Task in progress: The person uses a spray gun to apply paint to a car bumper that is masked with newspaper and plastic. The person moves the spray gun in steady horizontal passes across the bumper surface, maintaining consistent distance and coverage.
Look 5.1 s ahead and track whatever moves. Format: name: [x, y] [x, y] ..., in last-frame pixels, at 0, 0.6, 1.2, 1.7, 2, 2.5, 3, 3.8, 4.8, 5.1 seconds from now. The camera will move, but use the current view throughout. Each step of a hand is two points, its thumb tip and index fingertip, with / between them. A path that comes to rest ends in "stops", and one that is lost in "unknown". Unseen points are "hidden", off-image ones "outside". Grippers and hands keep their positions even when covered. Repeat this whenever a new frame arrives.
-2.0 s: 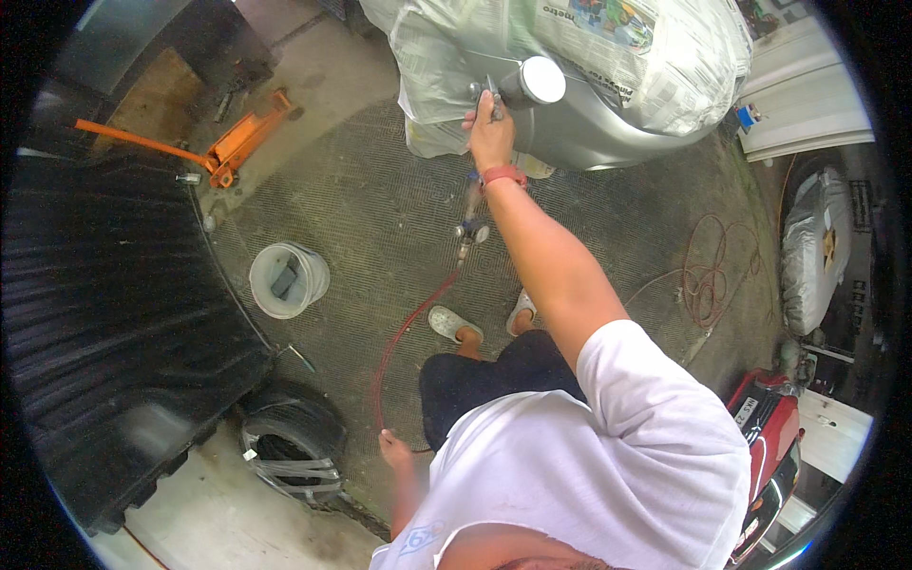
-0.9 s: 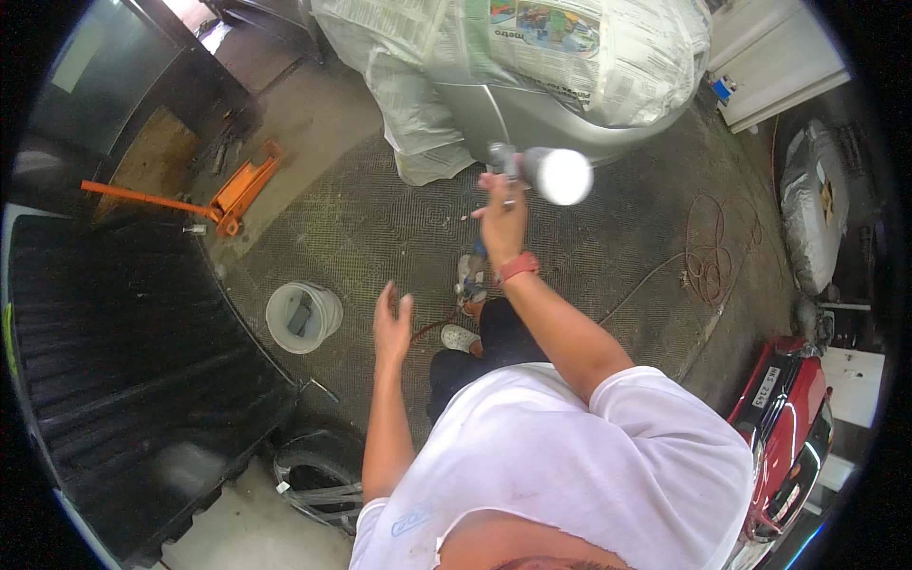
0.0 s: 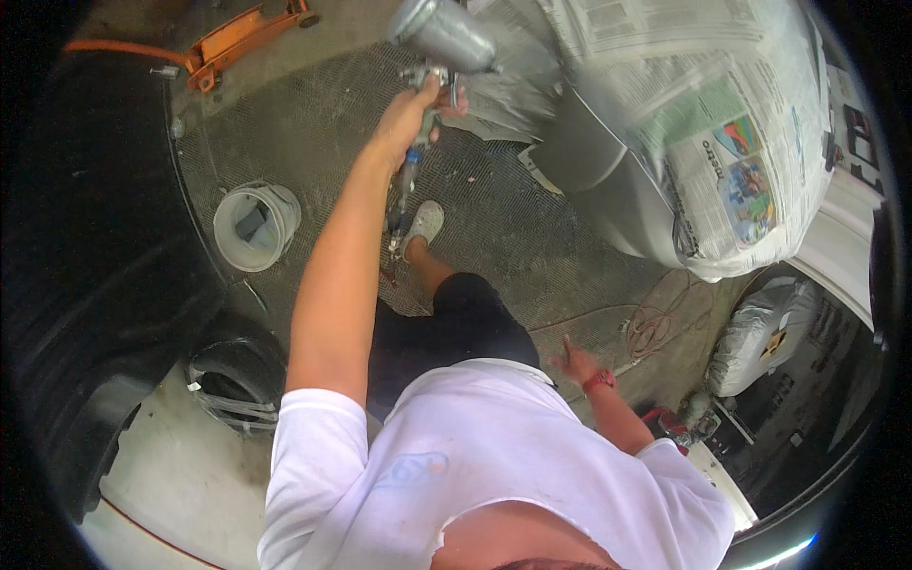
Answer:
metal spray gun with paint cup: [433, 71] [480, 121] [473, 124] [462, 74] [533, 369] [587, 421] [642, 325] [610, 323] [614, 292] [623, 288]
red air hose: [584, 313] [493, 255] [463, 248] [479, 348] [500, 422] [516, 406] [366, 318] [436, 335] [475, 384] [474, 364]
left hand: [436, 72]/[455, 94] [478, 126]/[474, 150] [469, 129]/[465, 148] [472, 96]/[470, 99] [509, 384]/[529, 312] [435, 401]/[445, 365] [343, 308]/[340, 299] [425, 326]/[417, 313] [465, 391]/[461, 382] [460, 385]/[460, 370]
right hand: [547, 360]/[566, 333] [500, 401]/[516, 395] [408, 428]/[422, 430] [406, 378]/[424, 371] [472, 379]/[520, 363] [584, 420]/[587, 394] [638, 332]/[616, 313] [607, 332]/[599, 313] [609, 305]/[599, 293] [620, 290]/[612, 283]

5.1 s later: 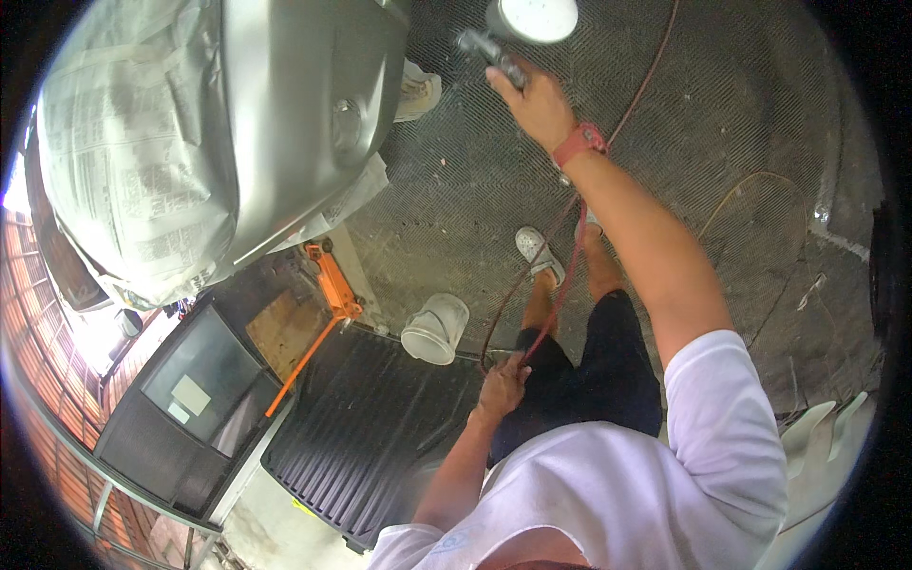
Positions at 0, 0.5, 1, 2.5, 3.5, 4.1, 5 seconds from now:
metal spray gun with paint cup: [504, 48] [496, 83] [440, 165] [470, 244] [387, 289] [360, 319] [249, 310]
red air hose: [549, 325] [550, 297] [518, 281] [520, 346] [502, 368] [516, 360] [521, 336]
left hand: [527, 369]/[521, 353] [546, 347]/[527, 315] [535, 321]/[514, 293] [495, 359]/[492, 351] [469, 375]/[463, 364] [476, 368]/[472, 358] [481, 357]/[481, 349]
right hand: [484, 78]/[500, 68] [486, 105]/[490, 97] [440, 185]/[437, 166] [449, 266]/[452, 237] [380, 309]/[388, 302] [355, 331]/[370, 313] [251, 322]/[267, 300]

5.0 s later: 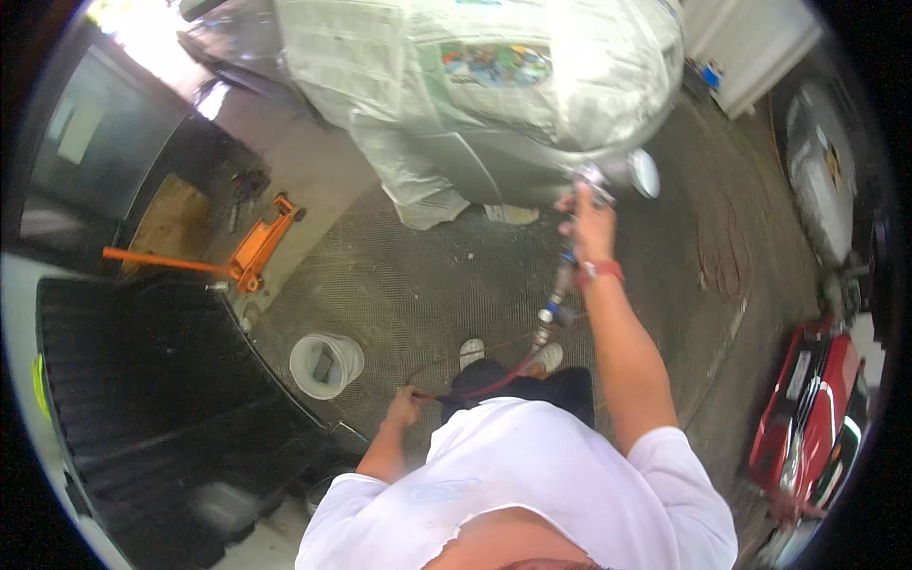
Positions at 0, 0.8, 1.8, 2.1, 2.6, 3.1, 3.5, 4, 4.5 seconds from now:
metal spray gun with paint cup: [601, 181] [744, 192] [729, 97] [731, 79] [724, 94] [674, 167] [672, 182] [620, 212] [642, 211]
red air hose: [477, 392] [603, 367] [692, 272] [712, 239] [711, 247] [699, 331] [700, 318] [678, 310] [673, 281]
left hand: [424, 392]/[424, 386] [529, 373]/[516, 365] [646, 298]/[629, 309] [682, 272]/[666, 285] [712, 296]/[710, 316] [731, 366]/[739, 371] [730, 343]/[738, 349] [728, 309]/[722, 322] [728, 290]/[708, 304]
right hand: [579, 179]/[570, 184] [753, 195]/[727, 190] [731, 91]/[719, 101] [731, 73]/[721, 82] [723, 94]/[714, 99] [680, 181]/[670, 186] [669, 196]/[660, 182] [624, 229]/[610, 212] [638, 227]/[635, 206]

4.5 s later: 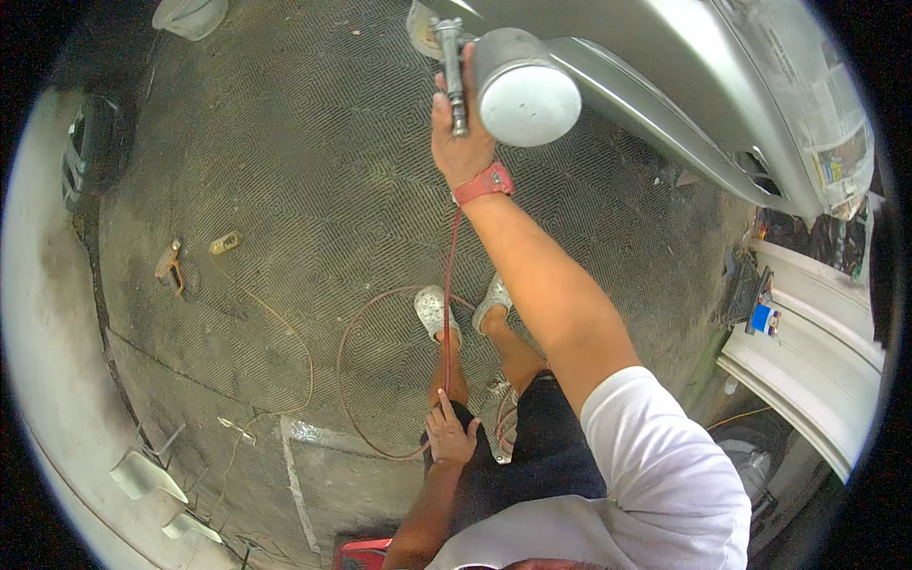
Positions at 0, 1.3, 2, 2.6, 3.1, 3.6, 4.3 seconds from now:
metal spray gun with paint cup: [477, 81] [551, 172] [468, 98] [470, 93] [627, 223] [605, 138] [645, 155]
red air hose: [447, 306] [440, 333] [429, 238] [448, 242] [452, 243] [443, 261] [494, 200]
left hand: [479, 420]/[438, 391] [475, 404]/[434, 386] [414, 224]/[399, 231] [432, 222]/[417, 226] [412, 175]/[398, 182] [401, 147]/[408, 161] [477, 130]/[467, 140]
right hand: [437, 94]/[472, 49] [522, 168]/[549, 148] [444, 106]/[464, 86] [454, 105]/[471, 81] [618, 217]/[608, 201] [610, 147]/[576, 121] [628, 153]/[621, 131]

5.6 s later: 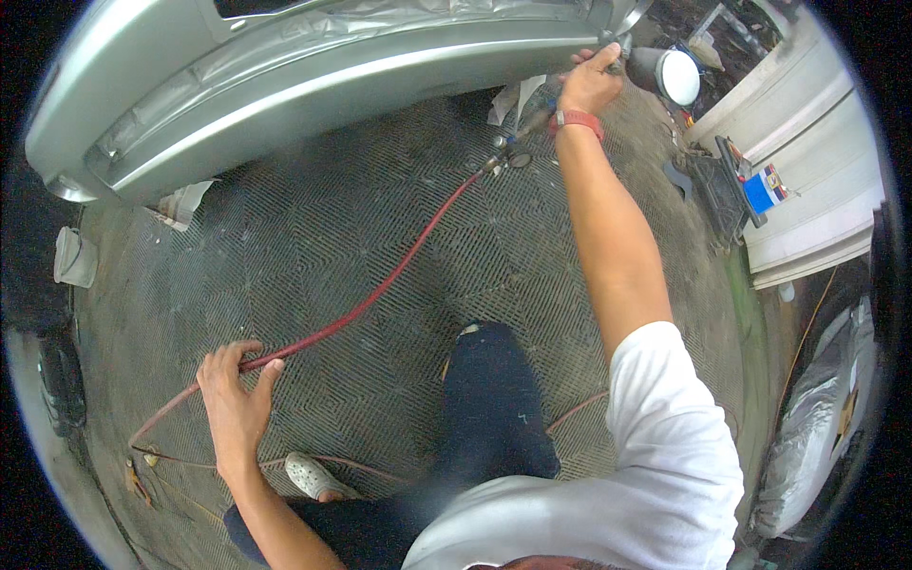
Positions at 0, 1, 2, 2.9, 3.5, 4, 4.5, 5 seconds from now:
metal spray gun with paint cup: [627, 66] [395, 27] [432, 108] [643, 120] [317, 212] [154, 249] [448, 207] [619, 137]
red air hose: [373, 296] [379, 361] [383, 365] [405, 335] [310, 381] [186, 406] [343, 367] [397, 346]
left hand: [279, 366]/[252, 349] [284, 330]/[270, 327] [297, 332]/[280, 328] [298, 366]/[283, 365] [253, 349]/[241, 343] [245, 353]/[228, 345] [287, 353]/[271, 341] [308, 395]/[292, 372]
right hand: [613, 44]/[594, 47] [368, 23]/[381, 62] [421, 123]/[408, 159] [638, 107]/[616, 111] [302, 243]/[299, 229] [164, 286]/[163, 255] [427, 231]/[418, 227] [616, 134]/[592, 134]

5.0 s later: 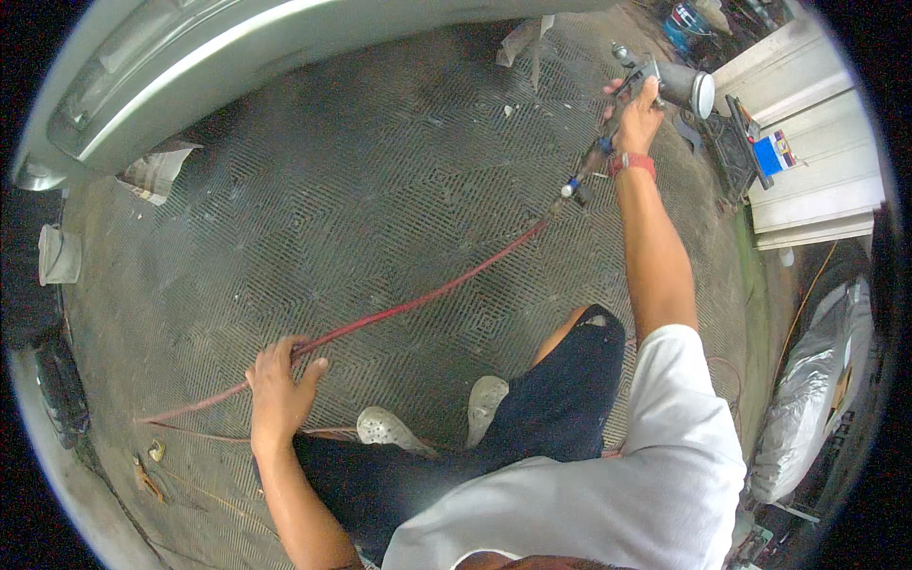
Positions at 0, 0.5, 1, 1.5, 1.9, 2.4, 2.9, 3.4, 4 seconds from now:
metal spray gun with paint cup: [656, 80] [604, 83] [334, 174] [152, 213] [263, 191] [617, 91] [734, 68] hidden outside
red air hose: [420, 301] [367, 266] [229, 323] [173, 345] [199, 293] [384, 273] [539, 219] hidden [724, 12]
left hand: [321, 367]/[300, 341] [269, 343]/[250, 340] [204, 346]/[178, 347] [202, 349]/[167, 353] [209, 301]/[187, 302] [273, 272]/[263, 273] [363, 377]/[335, 349] [525, 420]/[469, 393] [645, 372]/[596, 385]
right hand: [654, 77]/[626, 74] [606, 80]/[580, 72] [313, 194]/[310, 171] [148, 245]/[148, 210] [242, 222]/[249, 183] [599, 83]/[580, 90] [726, 54]/[699, 59] unknown

